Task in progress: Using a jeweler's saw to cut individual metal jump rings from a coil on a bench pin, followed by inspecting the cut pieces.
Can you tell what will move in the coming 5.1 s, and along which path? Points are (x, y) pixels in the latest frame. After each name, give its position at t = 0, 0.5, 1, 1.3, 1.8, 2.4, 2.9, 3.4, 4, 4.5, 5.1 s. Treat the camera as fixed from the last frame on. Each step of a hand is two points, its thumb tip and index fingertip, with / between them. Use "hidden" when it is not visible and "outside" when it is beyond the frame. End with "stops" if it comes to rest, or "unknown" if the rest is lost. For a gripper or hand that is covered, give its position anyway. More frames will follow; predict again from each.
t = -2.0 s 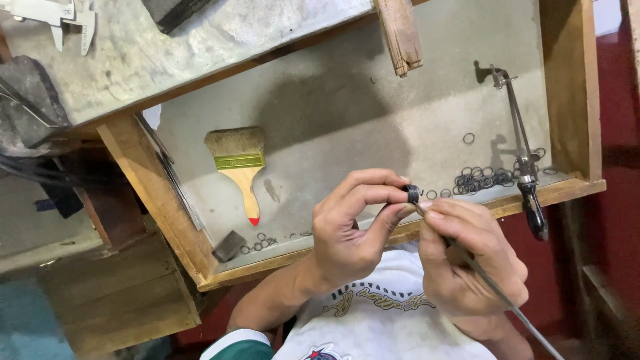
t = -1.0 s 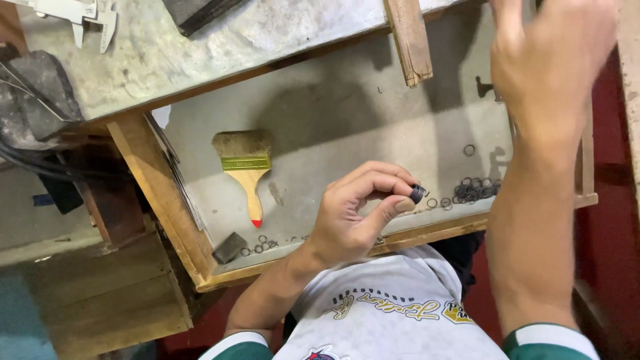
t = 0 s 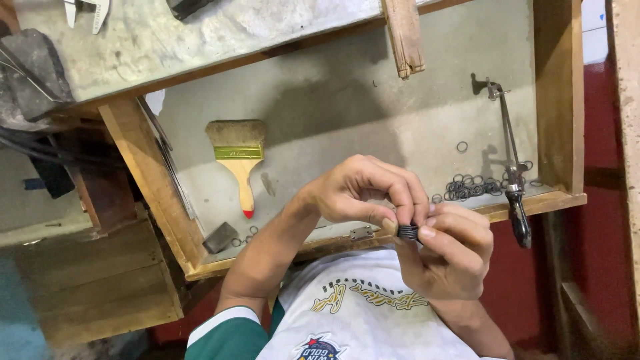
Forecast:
dark wire coil: (407, 232) (420, 220) (424, 211) (424, 210) (317, 16) (303, 6) stops
short dark wire coil section: hidden hidden hidden hidden (432, 172) (422, 143) (404, 96) (406, 87) stops
left hand: (395, 224)/(402, 224) (405, 218)/(415, 218) (414, 208)/(422, 206) (414, 207)/(423, 203) (324, 25)/(314, 27) (418, 142)/(421, 134) (396, 94)/(399, 87) (397, 95)/(401, 91) (397, 89)/(404, 91) (396, 91)/(404, 90) (397, 83)/(405, 86)
right hand: (398, 234)/(430, 233) (401, 220)/(435, 217) (401, 212)/(436, 207) (401, 209)/(438, 203) (430, 182)/(447, 171) (430, 138)/(431, 129) (400, 99)/(419, 86) (402, 85)/(420, 79) (399, 79)/(417, 77) stops

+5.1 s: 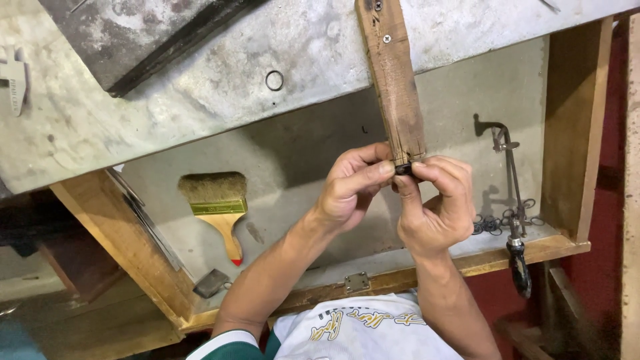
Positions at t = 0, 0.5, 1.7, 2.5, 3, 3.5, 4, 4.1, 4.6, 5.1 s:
jeweler's saw with black handle: (517, 202) (517, 202) (547, 196) (435, 170) (426, 178) (410, 185) (408, 185) (408, 186) (411, 185) (403, 177)
right hand: (398, 168)/(417, 164) (401, 168)/(418, 164) (548, 262)/(521, 246) (425, 215)/(428, 192) (413, 224)/(413, 211) (409, 242)/(414, 221) (411, 235)/(421, 216) (411, 237)/(420, 217) (412, 248)/(415, 227) (409, 247)/(423, 219)

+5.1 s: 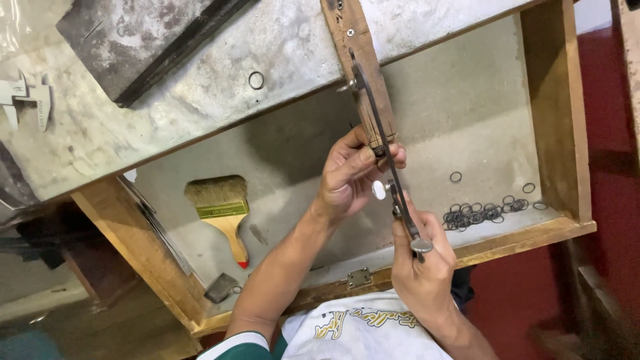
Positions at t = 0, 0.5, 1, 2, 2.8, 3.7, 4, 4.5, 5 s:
jeweler's saw with black handle: (390, 165) (397, 187) (396, 179) (393, 189) (391, 177) (362, 235) (467, 243) (536, 218) (517, 189)
small cut jump rings: hidden hidden hidden hidden hidden (387, 214) (434, 213) hidden hidden
left hand: (373, 155)/(377, 148) (371, 150)/(376, 142) (371, 149)/(375, 145) (369, 149)/(373, 145) (370, 154)/(383, 143) (378, 221)/(387, 216) (435, 223)/(429, 216) (427, 261)/(422, 239) (385, 240)/(381, 224)
right hand: (397, 229)/(407, 200) (401, 231)/(403, 207) (398, 222)/(395, 205) (401, 236)/(405, 211) (400, 244)/(407, 214) (399, 271)/(402, 261) (435, 280)/(444, 262) (481, 254)/(502, 239) (496, 243)/(511, 224)

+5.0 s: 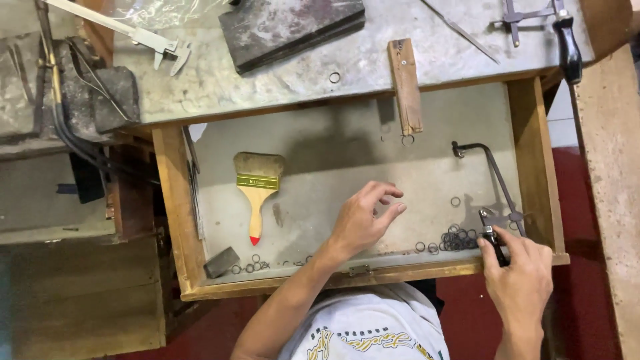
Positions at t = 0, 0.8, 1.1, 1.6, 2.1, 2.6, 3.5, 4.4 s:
dark wire coil: (335, 77) (343, 90) (356, 138) (382, 181) (374, 184) (356, 182) (346, 182) (358, 197)
thin metal needle file: (458, 29) (458, 29) (458, 29) (458, 29) (458, 29) (458, 29) (416, 164) (394, 212)
jeweler's saw with black handle: (502, 200) (491, 190) stops
short dark wire coil section: (408, 140) (410, 141) (415, 141) (382, 178) hidden hidden hidden hidden
left hand: (402, 206)/(400, 197) (345, 91)/(341, 87) (355, 137)/(355, 131) (367, 174)/(364, 164) (362, 181)/(362, 172) (350, 186)/(350, 182) (335, 183)/(334, 178) (345, 194)/(342, 186)
right hand: (483, 243)/(496, 229) (397, 141)/(417, 135) (409, 150)/(421, 139) (381, 183)/(378, 171) (368, 188)/(379, 168) (451, 81)/(452, 68) (398, 205)/(382, 192) (350, 200)/(361, 180)

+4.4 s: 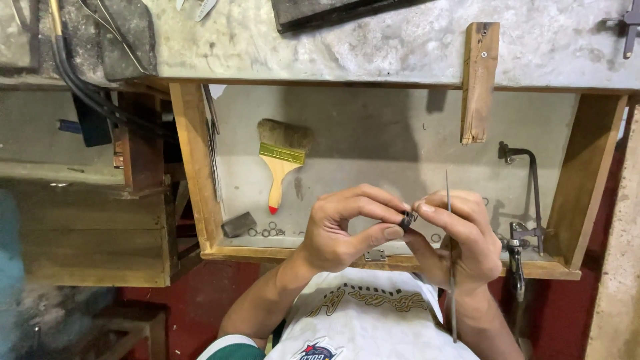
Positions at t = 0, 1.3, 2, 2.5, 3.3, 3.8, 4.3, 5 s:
dark wire coil: (407, 220) (415, 239) (413, 226) (414, 227) (414, 231) (412, 197) (421, 222) (424, 236)
thin metal needle file: (451, 255) (459, 271) (453, 260) (454, 261) (455, 263) (494, 290) (524, 282) (494, 271)
left hand: (404, 230)/(402, 221) (401, 241)/(410, 237) (408, 231)/(410, 228) (409, 231)/(409, 230) (409, 234)/(410, 233) (406, 206)/(404, 200) (410, 230)/(411, 221) (409, 242)/(417, 235)
right hand: (399, 225)/(418, 208) (415, 239)/(425, 228) (412, 217)/(419, 215) (414, 216)/(417, 215) (417, 220)/(419, 218) (454, 249)/(460, 232) (491, 276)/(479, 241) (436, 243)/(454, 240)

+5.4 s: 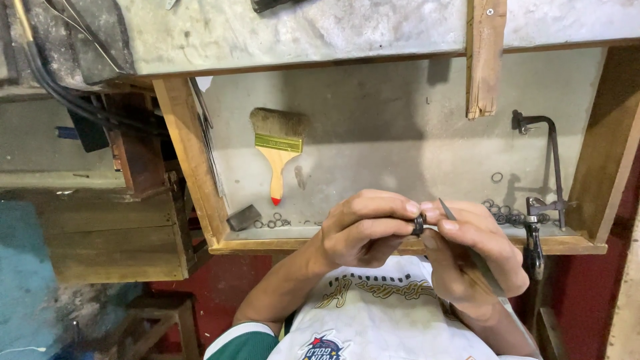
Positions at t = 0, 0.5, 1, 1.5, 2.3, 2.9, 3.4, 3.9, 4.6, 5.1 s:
dark wire coil: (418, 225) (413, 187) (416, 192) (418, 192) (418, 194) (414, 195) (420, 201) (425, 216) (449, 246) (445, 245)
thin metal needle file: (486, 272) (503, 285) (502, 282) (501, 283) (502, 280) (506, 282) (611, 153) hidden hidden hidden
left hand: (404, 232)/(410, 221) (405, 196)/(405, 189) (409, 202)/(408, 193) (410, 203)/(409, 195) (410, 205)/(410, 197) (409, 205)/(409, 200) (411, 207)/(412, 203) (418, 218)/(419, 216) (441, 249)/(451, 246) (438, 245)/(447, 243)
right hand: (430, 229)/(447, 223) (447, 237)/(453, 223) (438, 223)/(449, 217) (436, 222)/(447, 220) (435, 221)/(448, 219) (432, 218)/(436, 215) (593, 121)/(553, 145) unknown

